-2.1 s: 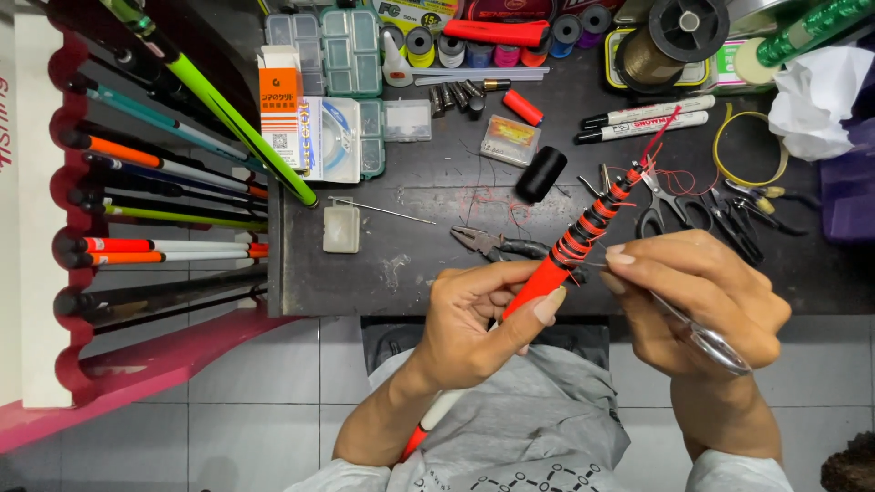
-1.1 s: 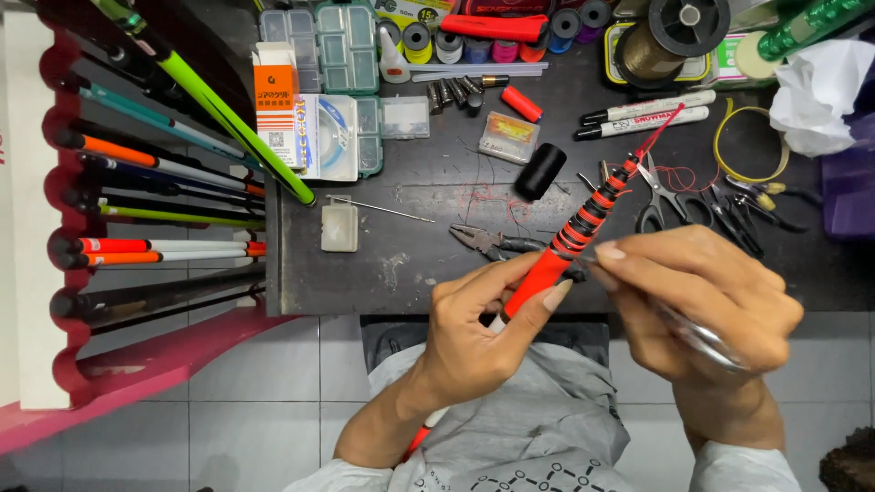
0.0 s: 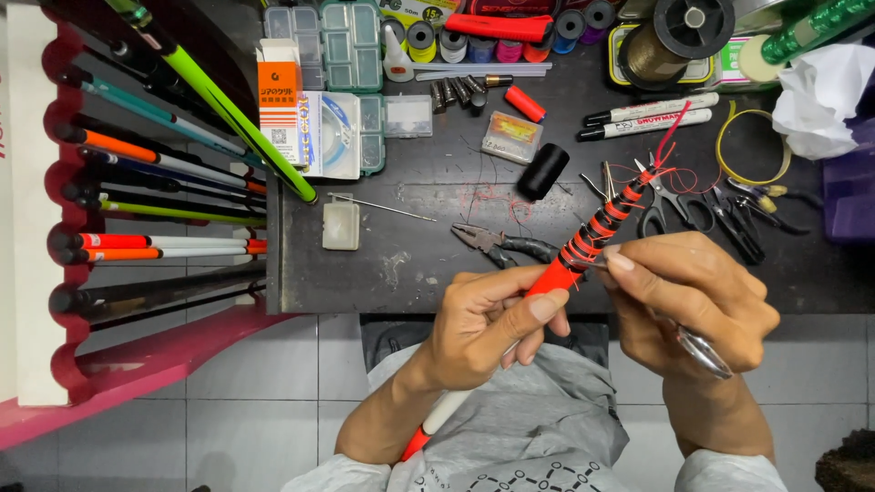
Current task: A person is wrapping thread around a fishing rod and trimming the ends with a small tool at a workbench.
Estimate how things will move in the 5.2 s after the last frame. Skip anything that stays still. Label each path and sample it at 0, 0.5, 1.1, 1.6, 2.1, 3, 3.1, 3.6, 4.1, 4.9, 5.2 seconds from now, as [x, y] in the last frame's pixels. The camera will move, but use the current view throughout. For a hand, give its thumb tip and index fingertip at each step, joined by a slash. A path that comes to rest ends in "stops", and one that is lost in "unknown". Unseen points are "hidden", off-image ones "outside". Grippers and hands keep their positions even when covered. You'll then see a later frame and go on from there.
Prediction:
left hand: [549, 302]/[572, 295] [551, 279]/[528, 249] [566, 286]/[553, 258] [555, 289]/[560, 271] [562, 285]/[559, 261] [569, 281]/[556, 251] [566, 284]/[557, 254] [561, 293]/[562, 270] [567, 290]/[562, 263] [563, 289]/[566, 267] [564, 296]/[572, 275]
right hand: [611, 271]/[616, 263] [604, 253]/[595, 255] [611, 246]/[626, 246] [601, 254]/[613, 254] [606, 252]/[610, 254] [607, 243]/[608, 243] [616, 252]/[623, 254] [606, 248]/[624, 252] [622, 262]/[612, 262] [613, 251]/[626, 252] [612, 252]/[626, 254]

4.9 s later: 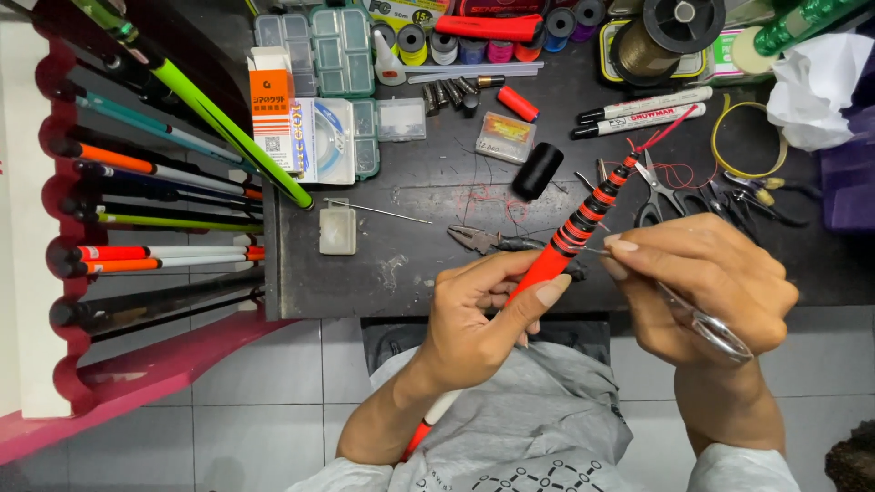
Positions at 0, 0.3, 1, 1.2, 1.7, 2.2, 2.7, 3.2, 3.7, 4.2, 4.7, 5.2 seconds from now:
red and white telescopic fishing rod: [509, 306] [512, 308] [511, 305] [507, 299] [479, 287] [492, 302] [485, 306] [486, 298] [489, 305] [477, 304] [483, 297] [482, 262]
small silver scissors: hidden hidden [622, 307] [600, 286] [629, 235] [598, 233] stops
metal nail clipper: [592, 178] [592, 178] [592, 178] [592, 178] [592, 178] [592, 178] [574, 182] [573, 218] [508, 275] [483, 267] [521, 254] [575, 253]
left hand: [557, 289]/[561, 267] [558, 296]/[566, 275] [551, 263]/[532, 246] [545, 259]/[531, 236] [518, 254]/[494, 196] [504, 228]/[504, 237] [492, 239]/[507, 237] [508, 267]/[519, 270] [523, 280]/[533, 282] [521, 274]/[532, 275] [536, 267]/[546, 262] [525, 224]/[491, 250]
right hand: [606, 251]/[619, 251] [605, 251]/[619, 254] [604, 247]/[584, 242] [584, 239]/[575, 235] [622, 242]/[638, 239] [597, 206]/[625, 195] [595, 198]/[600, 186] [641, 240]/[635, 245] [586, 325]/[642, 293] [568, 314]/[608, 291] [581, 297]/[621, 269] [597, 288]/[645, 257]

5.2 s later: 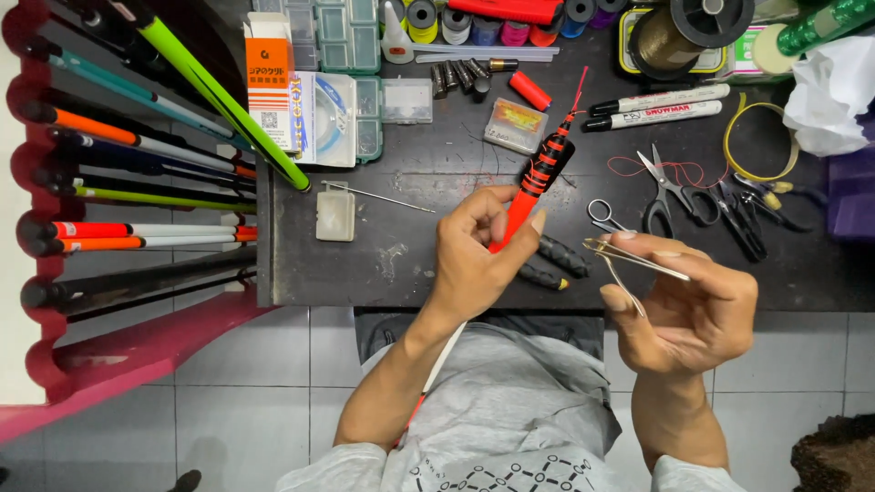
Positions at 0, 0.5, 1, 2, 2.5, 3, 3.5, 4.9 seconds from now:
red and white telescopic fishing rod: [491, 257] [489, 284] [500, 295] [498, 289] [478, 236] [499, 256] [511, 284] [521, 282]
metal nail clipper: [628, 264] [605, 267] [594, 265] [589, 264] [572, 170] [584, 161] [585, 174] [585, 174]
left hand: [538, 219]/[501, 245] [554, 257]/[512, 228] [535, 247]/[548, 220] [540, 248]/[545, 217] [512, 190]/[516, 175] [521, 210]/[540, 213] [521, 237]/[536, 272] [539, 261]/[555, 233]
right hand: [614, 291]/[666, 260] [590, 297]/[644, 270] [580, 295]/[631, 272] [578, 283]/[621, 268] [560, 181]/[589, 157] [577, 176]/[583, 152] [567, 236]/[528, 212] [569, 246]/[532, 236]

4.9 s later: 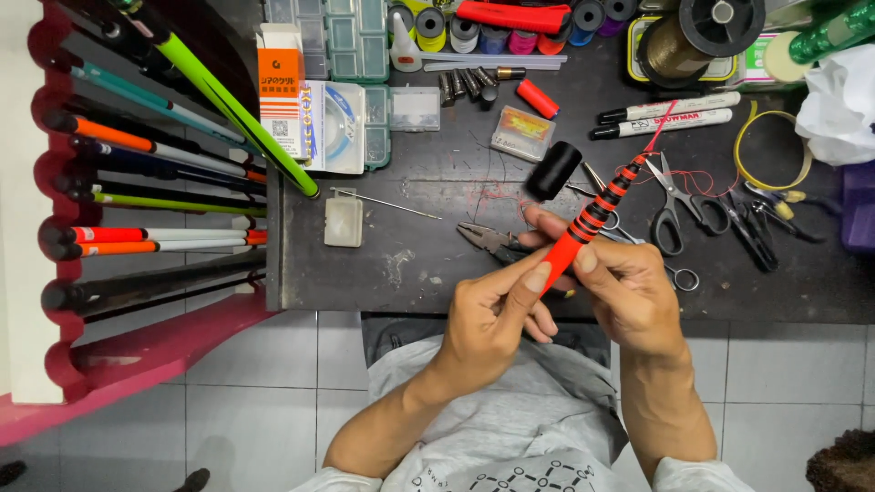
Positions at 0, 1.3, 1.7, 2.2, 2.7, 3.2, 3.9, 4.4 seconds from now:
red and white telescopic fishing rod: [526, 294] [517, 290] [511, 295] [484, 293] [498, 305] [510, 291] [513, 310] [523, 314]
left hand: [544, 274]/[560, 246] [536, 284]/[546, 256] [539, 274]/[536, 238] [493, 257]/[512, 270] [518, 270]/[527, 264] [547, 275]/[534, 248] [560, 275]/[556, 217] [569, 276]/[592, 226]
right hand: [574, 259]/[537, 248] [563, 249]/[526, 240] [563, 267]/[544, 239] [547, 289]/[533, 274] [548, 277]/[537, 255] [582, 213]/[563, 202] [615, 230]/[572, 210] [628, 222]/[598, 214]

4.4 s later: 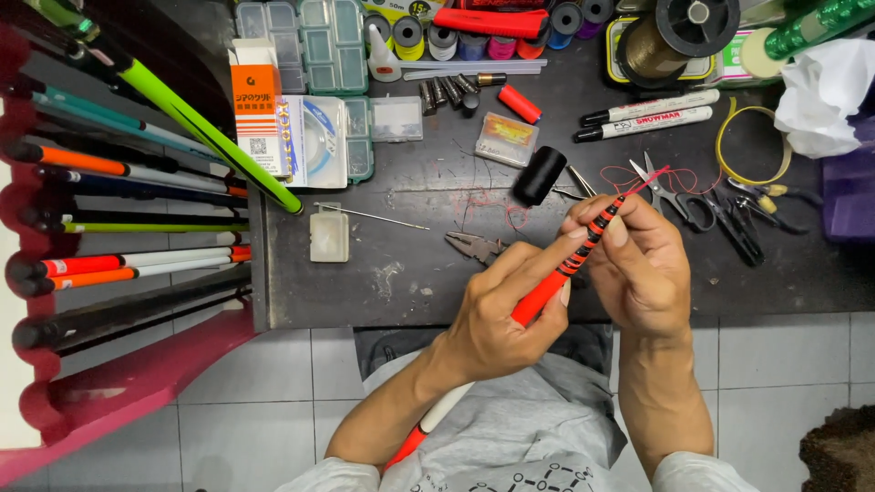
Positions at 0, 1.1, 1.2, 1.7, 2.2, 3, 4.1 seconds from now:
red and white telescopic fishing rod: [515, 324] [523, 326] [517, 320] [504, 289] [534, 279] [561, 238] [455, 189]
left hand: [560, 285]/[580, 234] [564, 304]/[588, 219] [556, 299]/[563, 209] [555, 244]/[546, 176] [489, 302]/[488, 264] [471, 355]/[464, 347] [484, 106]/[504, 102]
right hand: [616, 225]/[585, 218] [654, 218]/[607, 207] [637, 221]/[593, 209] [460, 349]/[453, 344] [508, 290]/[485, 306] [549, 236]/[518, 250] [477, 205]/[468, 199]

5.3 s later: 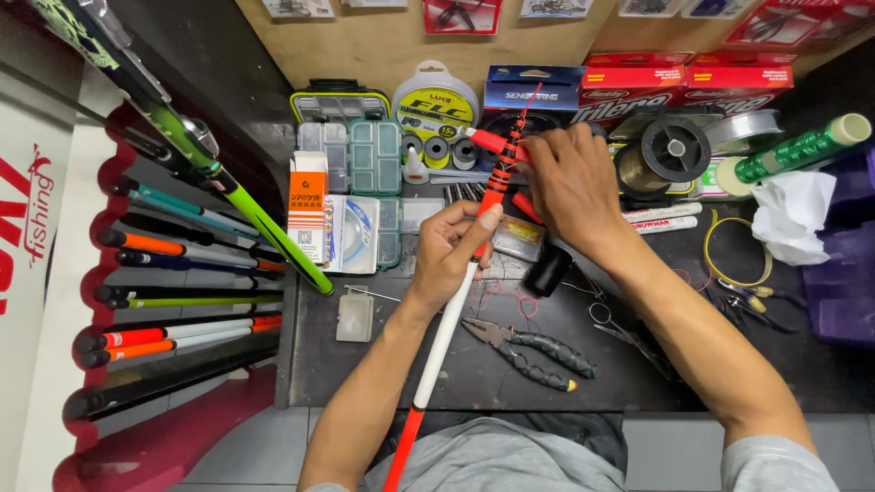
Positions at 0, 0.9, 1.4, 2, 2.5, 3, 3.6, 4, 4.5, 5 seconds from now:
red and white telescopic fishing rod: [473, 262] [478, 260] [480, 260] [482, 261] [485, 268] [488, 271] [499, 288] [502, 292] stops
red utility knife: [503, 148] [590, 160] [603, 155] [604, 174] [609, 175] [609, 174] [575, 230] stops
left hand: [495, 214]/[504, 218] [501, 214]/[507, 219] [502, 215]/[508, 221] [503, 218]/[509, 222] [512, 226]/[515, 229] [514, 226]/[522, 234] [530, 250]/[536, 232] [540, 258]/[544, 235] stops
right hand: [526, 165]/[528, 146] [600, 187]/[587, 175] [610, 184]/[593, 161] [620, 175]/[593, 172] [616, 177]/[602, 186] [616, 178]/[589, 172] [570, 233]/[563, 214] [567, 240]/[563, 223] stops

